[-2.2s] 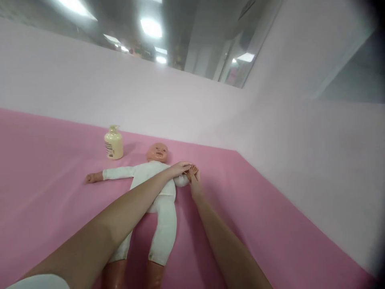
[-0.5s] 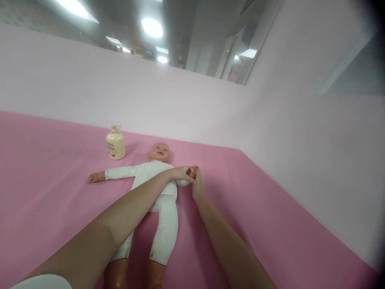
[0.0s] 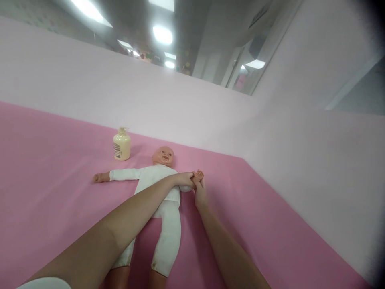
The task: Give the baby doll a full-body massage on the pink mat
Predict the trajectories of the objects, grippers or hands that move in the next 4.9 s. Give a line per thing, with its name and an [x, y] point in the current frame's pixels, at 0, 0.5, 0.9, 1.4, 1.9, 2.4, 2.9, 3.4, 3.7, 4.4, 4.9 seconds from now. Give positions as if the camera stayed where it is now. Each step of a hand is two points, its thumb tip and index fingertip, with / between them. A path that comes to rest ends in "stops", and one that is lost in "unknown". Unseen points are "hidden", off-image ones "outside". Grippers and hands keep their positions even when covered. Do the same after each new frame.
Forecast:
left hand: [196, 188]/[200, 185] [194, 190]/[196, 186] [197, 187]/[199, 185] [201, 181]/[200, 182] [198, 167]/[198, 180] [203, 173]/[200, 180] [202, 176]/[197, 170] [200, 174]/[198, 170] [200, 168]/[197, 172] [203, 183]/[201, 175] [196, 191]/[200, 180]
right hand: [194, 178]/[196, 170] [201, 175]/[195, 170] [197, 177]/[196, 169] [202, 175]/[195, 169] [201, 176]/[197, 168] [199, 176]/[195, 168] [193, 177]/[194, 168] [195, 177]/[192, 175] [197, 177]/[192, 175] [203, 176]/[195, 172] [198, 177]/[198, 173]

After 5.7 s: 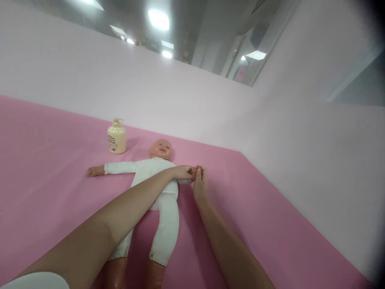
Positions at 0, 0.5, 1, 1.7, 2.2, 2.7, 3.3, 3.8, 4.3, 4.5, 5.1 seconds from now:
left hand: [195, 179]/[195, 178] [201, 170]/[198, 174] [199, 161]/[199, 172] [200, 182]/[195, 181] [201, 167]/[195, 180] [200, 164]/[196, 176] [202, 164]/[198, 175] [199, 186]/[194, 182] [194, 168]/[193, 174] [166, 158]/[170, 165] [129, 174]/[124, 163]
right hand: [199, 169]/[197, 166] [201, 168]/[199, 162] [190, 171]/[196, 161] [204, 168]/[195, 167] [196, 169]/[193, 164] [194, 169]/[194, 163] [196, 169]/[195, 164] [199, 168]/[193, 168] [201, 168]/[197, 167] [189, 170]/[199, 167] [199, 170]/[214, 168]

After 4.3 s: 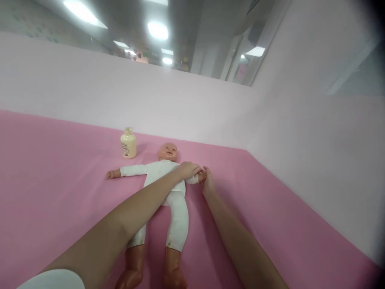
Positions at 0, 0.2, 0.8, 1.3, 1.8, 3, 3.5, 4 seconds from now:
left hand: [200, 167]/[199, 173] [174, 159]/[178, 165] [142, 175]/[137, 166] [128, 160]/[126, 155] [129, 161]/[142, 162] [142, 171]/[141, 172] [145, 175]/[144, 173] [136, 172]/[143, 173]
right hand: [207, 167]/[203, 167] [196, 169]/[205, 167] [205, 169]/[220, 167] [190, 152]/[203, 146] [133, 174]/[132, 159] [145, 177]/[134, 162] [141, 179]/[134, 161] [138, 179]/[133, 175]

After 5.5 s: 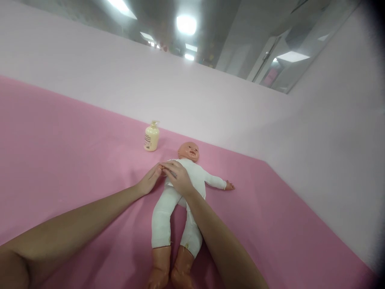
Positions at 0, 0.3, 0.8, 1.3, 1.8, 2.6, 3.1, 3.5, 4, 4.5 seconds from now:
left hand: [161, 166]/[170, 168] [162, 167]/[168, 166] [169, 178]/[168, 167] [168, 174]/[170, 171] [168, 174]/[170, 170] [162, 166]/[165, 168] [160, 175]/[165, 162] [165, 174]/[165, 162] [160, 163]/[162, 161] [164, 169]/[162, 157]
right hand: [165, 169]/[158, 164] [165, 169]/[156, 165] [163, 170]/[160, 170] [163, 174]/[160, 170] [163, 172]/[158, 172] [169, 179]/[155, 170] [164, 175]/[158, 164] [164, 171]/[160, 164] [166, 173]/[160, 163] [167, 170]/[161, 159]

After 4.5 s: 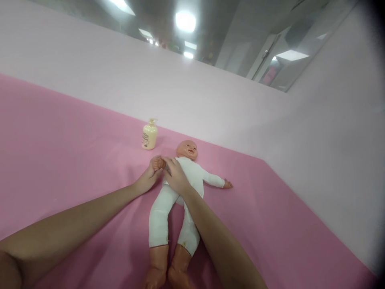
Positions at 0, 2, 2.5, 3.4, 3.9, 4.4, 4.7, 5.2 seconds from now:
right hand: [165, 169]/[159, 157] [161, 175]/[155, 162] [163, 173]/[157, 162] [159, 170]/[156, 161] [161, 171]/[158, 164] [161, 170]/[158, 162] [161, 171]/[158, 161] [165, 172]/[158, 166]

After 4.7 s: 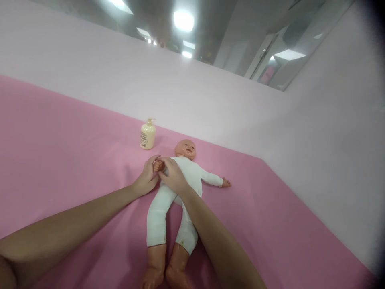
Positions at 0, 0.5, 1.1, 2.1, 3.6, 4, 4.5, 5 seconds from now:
left hand: [158, 174]/[159, 155] [158, 175]/[170, 163] [159, 169]/[161, 153] [160, 167]/[164, 163] [158, 166]/[163, 158] [140, 155]/[142, 151] [141, 159]/[144, 157] [171, 208]/[179, 199]
right hand: [160, 170]/[157, 161] [163, 172]/[157, 165] [160, 170]/[158, 160] [161, 165]/[157, 163] [161, 167]/[156, 161] [160, 171]/[156, 167] [159, 187]/[154, 185] outside/[142, 281]

